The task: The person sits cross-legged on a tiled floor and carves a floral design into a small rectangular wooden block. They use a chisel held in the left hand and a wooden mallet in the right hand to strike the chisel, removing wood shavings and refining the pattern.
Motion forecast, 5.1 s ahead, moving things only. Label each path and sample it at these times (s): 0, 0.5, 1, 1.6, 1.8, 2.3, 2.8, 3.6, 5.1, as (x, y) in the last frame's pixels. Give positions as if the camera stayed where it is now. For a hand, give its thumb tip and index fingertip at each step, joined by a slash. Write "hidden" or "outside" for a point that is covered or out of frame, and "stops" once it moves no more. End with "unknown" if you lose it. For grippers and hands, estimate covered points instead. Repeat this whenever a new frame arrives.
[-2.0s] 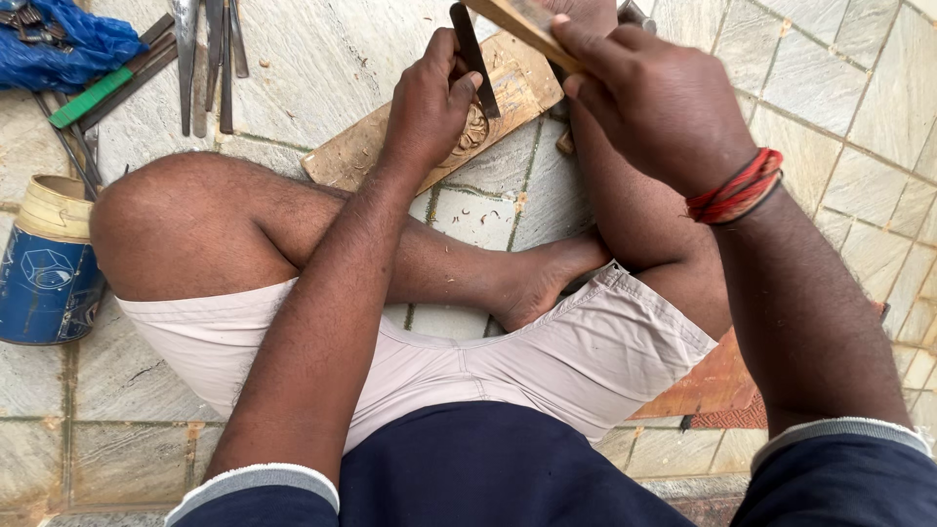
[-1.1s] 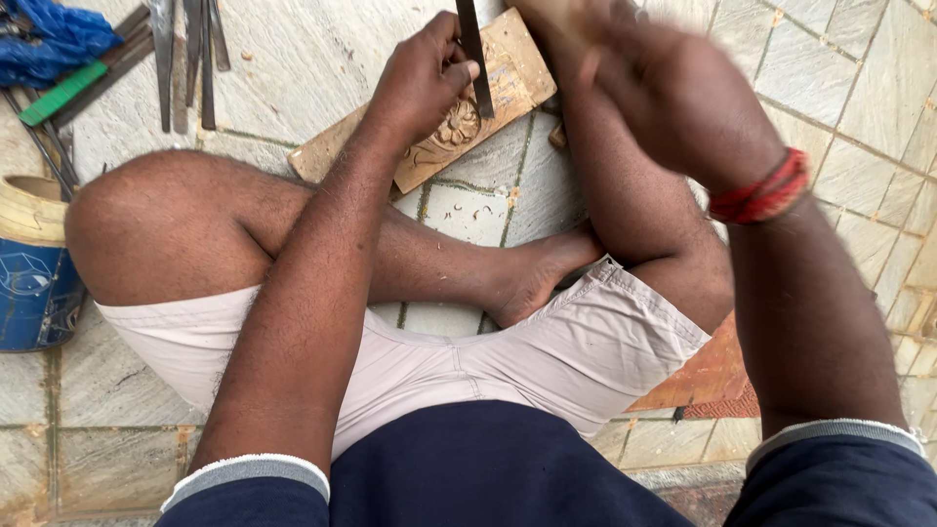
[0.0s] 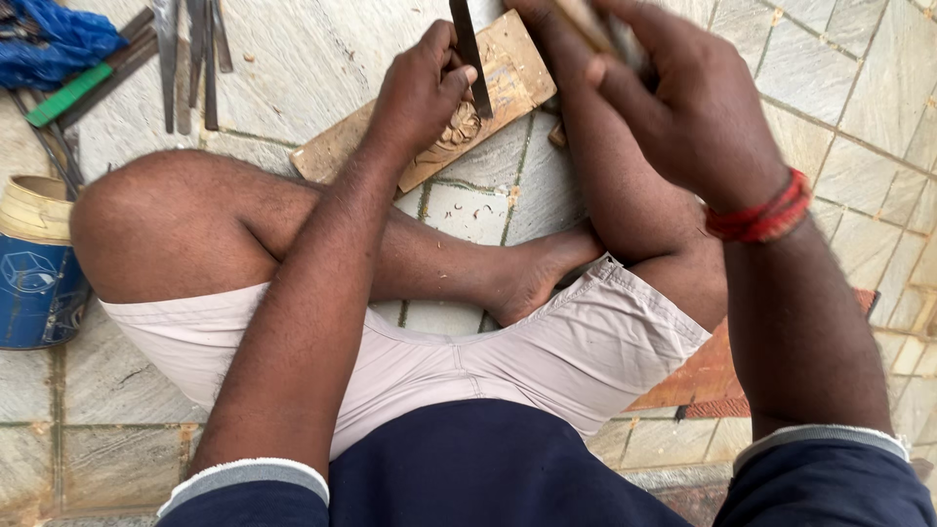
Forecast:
flat dark metal chisel: (471, 56) (479, 64) (486, 63) (491, 72) (497, 90) (486, 68) (504, 71) (507, 98) (510, 91)
flat wooden mallet stick: (589, 25) (527, 37) (633, 23) (629, 40) (557, 60) (638, 54) (663, 53) (576, 84) (655, 88)
left hand: (469, 70)/(466, 59) (477, 69)/(475, 52) (484, 76)/(481, 63) (487, 82)/(491, 69) (491, 97)/(492, 84) (484, 72)/(481, 65) (500, 82)/(498, 77) (502, 103)/(503, 95) (503, 100)/(504, 96)
right hand: (583, 79)/(594, 1) (587, 115)/(583, 39) (604, 104)/(618, 49) (631, 101)/(637, 44) (617, 143)/(614, 90) (662, 127)/(664, 63) (655, 128)/(662, 75) (628, 191)/(626, 146) (652, 186)/(648, 144)

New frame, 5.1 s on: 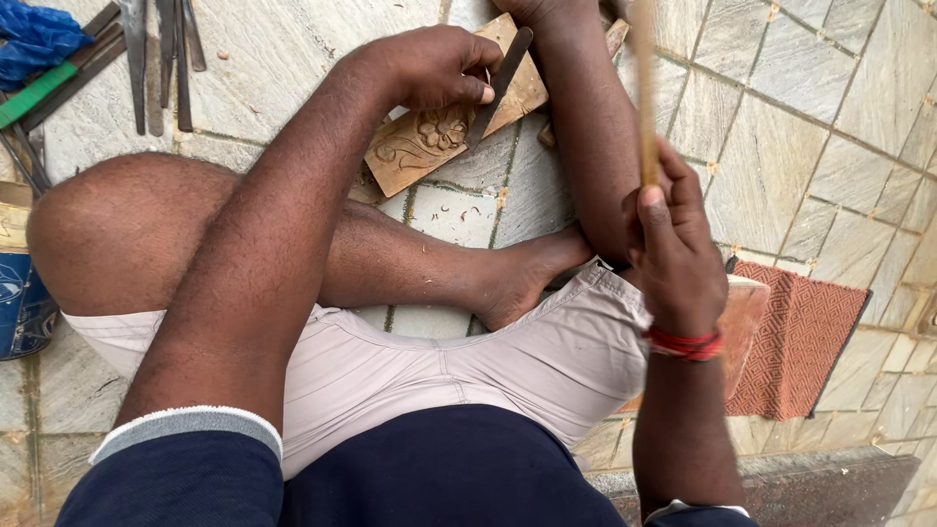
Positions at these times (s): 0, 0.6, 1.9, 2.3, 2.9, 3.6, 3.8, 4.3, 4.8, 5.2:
flat dark metal chisel: (499, 86) (495, 84) (478, 73) (481, 80) (481, 68) (502, 56) (503, 66) (511, 73) (457, 61) (475, 62)
flat wooden mallet stick: (646, 85) (643, 101) (619, 49) (544, 72) (551, 85) (652, 40) (566, 65) (564, 80) (599, 67) (640, 43)
left hand: (491, 96)/(493, 92) (489, 84)/(490, 84) (467, 79)/(474, 77) (473, 86)/(478, 81) (511, 83)/(466, 81) (513, 90)/(482, 81) (514, 96)/(482, 87) (507, 116)/(479, 104) (481, 64)/(444, 59) (493, 81)/(462, 72)
right hand: (642, 186)/(639, 143) (641, 211)/(637, 169) (618, 147)/(633, 86) (617, 165)/(633, 104) (587, 204)/(600, 143) (638, 154)/(653, 95) (629, 155)/(639, 97) (616, 187)/(622, 136) (609, 182)/(628, 125) (624, 150)/(657, 75)

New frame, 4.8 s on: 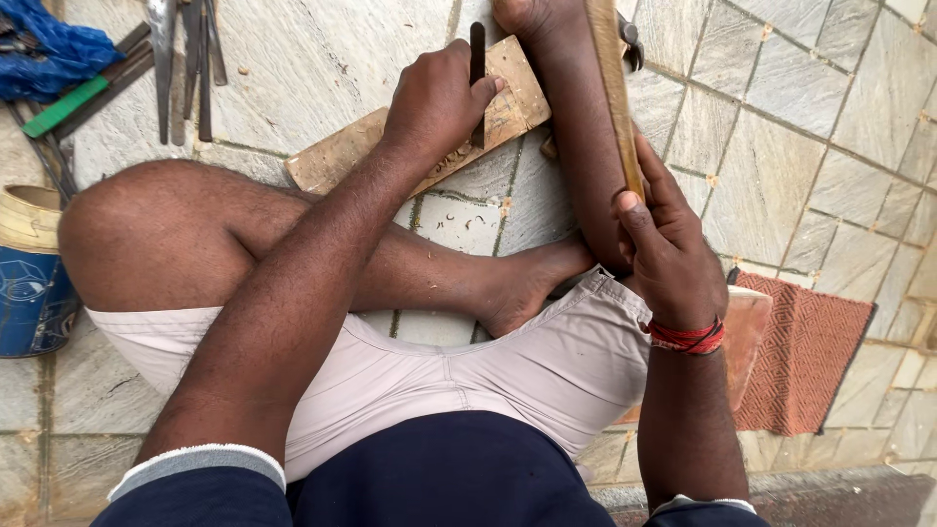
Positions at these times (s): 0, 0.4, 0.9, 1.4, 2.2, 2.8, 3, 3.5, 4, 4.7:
flat dark metal chisel: (477, 82) (495, 83) (513, 88) (529, 89) (534, 114) (454, 159) (471, 208) (487, 184) (485, 172) (435, 90)
flat wooden mallet stick: (615, 91) (656, 70) (558, 94) (651, 81) (646, 116) (638, 111) (638, 123) (474, 275) (441, 330) (614, 117)
left hand: (500, 85)/(465, 80) (511, 101)/(482, 92) (522, 115)/(495, 103) (531, 127)/(501, 119) (516, 127)/(505, 120) (466, 170)/(476, 156) (482, 214)/(496, 208) (456, 246)/(470, 231) (474, 225)/(473, 208) (440, 101)/(430, 74)
right hand: (624, 200)/(642, 144) (640, 169)/(672, 100) (623, 185)/(636, 125) (634, 185)/(648, 133) (638, 224)/(644, 179) (612, 228)/(638, 183) (613, 234)/(651, 193) (559, 296)/(576, 287) (537, 309)/(553, 288) (604, 209)/(640, 156)

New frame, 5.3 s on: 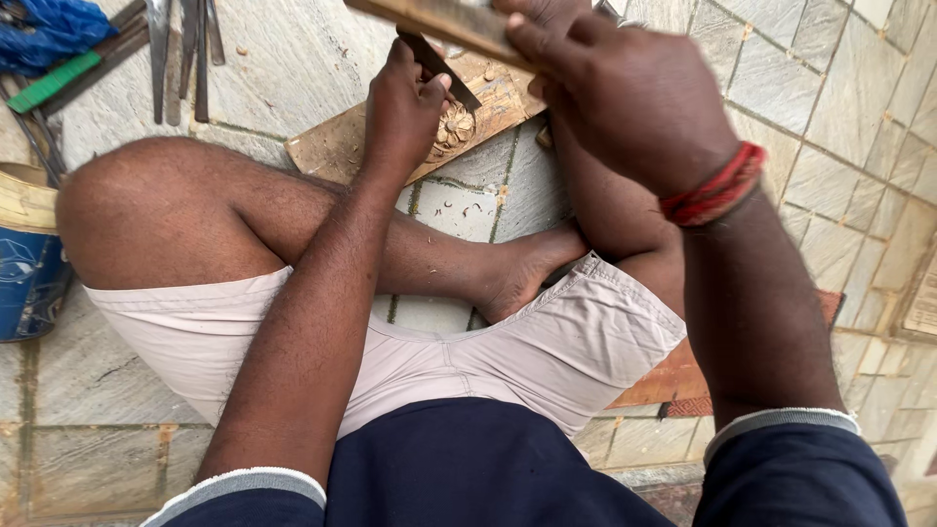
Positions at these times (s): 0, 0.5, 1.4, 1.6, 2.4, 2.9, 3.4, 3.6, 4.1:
flat dark metal chisel: (441, 70) (447, 64) (454, 67) (457, 72) (470, 73) (479, 91) (464, 64) (468, 68) (478, 72)
flat wooden mallet stick: (447, 22) (540, 19) (531, 13) (465, 24) (543, 17) (509, 37) (627, 33) (622, 31) (618, 17)
left hand: (441, 75)/(433, 51) (449, 78)/(443, 60) (456, 79)/(447, 60) (458, 78)/(451, 57) (469, 86)/(463, 68) (478, 91)/(478, 69) (469, 77)/(462, 61) (469, 80)/(463, 66) (478, 85)/(477, 71)
right hand: (534, 77)/(519, 22) (536, 49)/(525, 11) (555, 54)/(556, 5) (561, 72)/(553, 11) (588, 75)/(579, 22) (598, 85)/(588, 31) (625, 73)/(634, 3) (615, 66)/(629, 3) (593, 61)/(596, 24)

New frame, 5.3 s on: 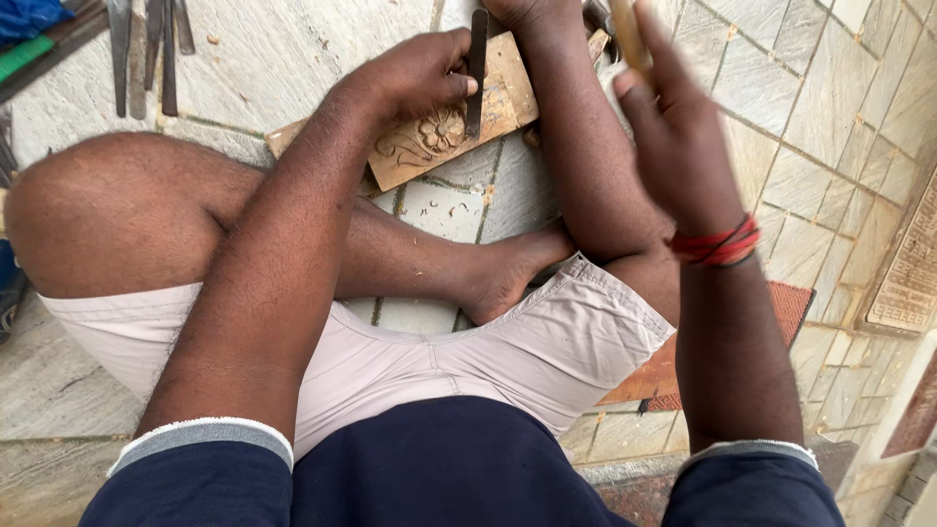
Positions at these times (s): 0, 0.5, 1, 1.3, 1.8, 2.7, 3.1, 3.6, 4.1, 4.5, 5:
flat dark metal chisel: (476, 73) (480, 82) (477, 72) (482, 77) (483, 84) (483, 81) (480, 81) (481, 80) (486, 88) (475, 83) (483, 53)
flat wooden mallet stick: (628, 32) (582, 67) (663, 68) (689, 59) (562, 77) (565, 87) (608, 90) (607, 86) (612, 79) (546, 92) (637, 82)
left hand: (474, 84)/(473, 68) (478, 94)/(483, 74) (476, 74)/(478, 67) (479, 82)/(481, 69) (481, 92)/(485, 82) (476, 86)/(479, 84) (472, 82)/(478, 77) (474, 85)/(478, 79) (473, 97)/(479, 91) (489, 91)/(462, 78) (495, 77)/(461, 66)
right hand: (605, 97)/(618, 25) (611, 140)/(615, 82) (662, 142)/(676, 86) (674, 119)/(703, 65) (625, 132)/(635, 86) (597, 187)/(605, 134) (616, 189)/(633, 138) (607, 179)/(629, 125) (606, 175)/(617, 131) (578, 194)/(587, 151) (634, 168)/(655, 112)

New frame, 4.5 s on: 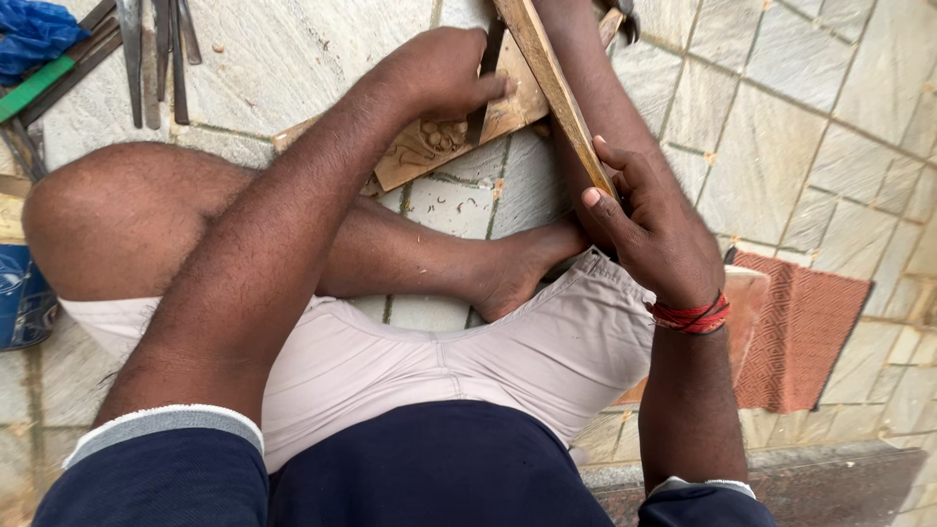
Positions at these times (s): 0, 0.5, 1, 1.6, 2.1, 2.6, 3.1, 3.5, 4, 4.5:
flat dark metal chisel: (485, 81) (493, 49) (510, 48) (515, 64) (511, 54) (518, 69) (523, 96) (448, 47) (494, 69) (505, 74)
flat wooden mallet stick: (553, 88) (650, 73) (646, 68) (583, 75) (649, 79) (633, 84) (583, 88) (623, 88) (614, 96) (565, 95)
left hand: (499, 88)/(472, 77) (505, 73)/(472, 63) (511, 84)/(482, 77) (494, 101)/(484, 95) (512, 86)/(484, 74) (516, 103)/(490, 86) (500, 119)/(489, 107) (463, 61)/(448, 63) (504, 96)/(477, 87) (507, 105)/(481, 91)
right hand: (590, 195)/(601, 148) (648, 166)/(673, 104) (635, 150)/(644, 103) (606, 171)/(610, 125) (641, 154)/(662, 101) (622, 158)/(636, 113) (592, 190)/(594, 151) (610, 182)/(616, 144) (589, 178)/(612, 137) (577, 182)/(596, 136)

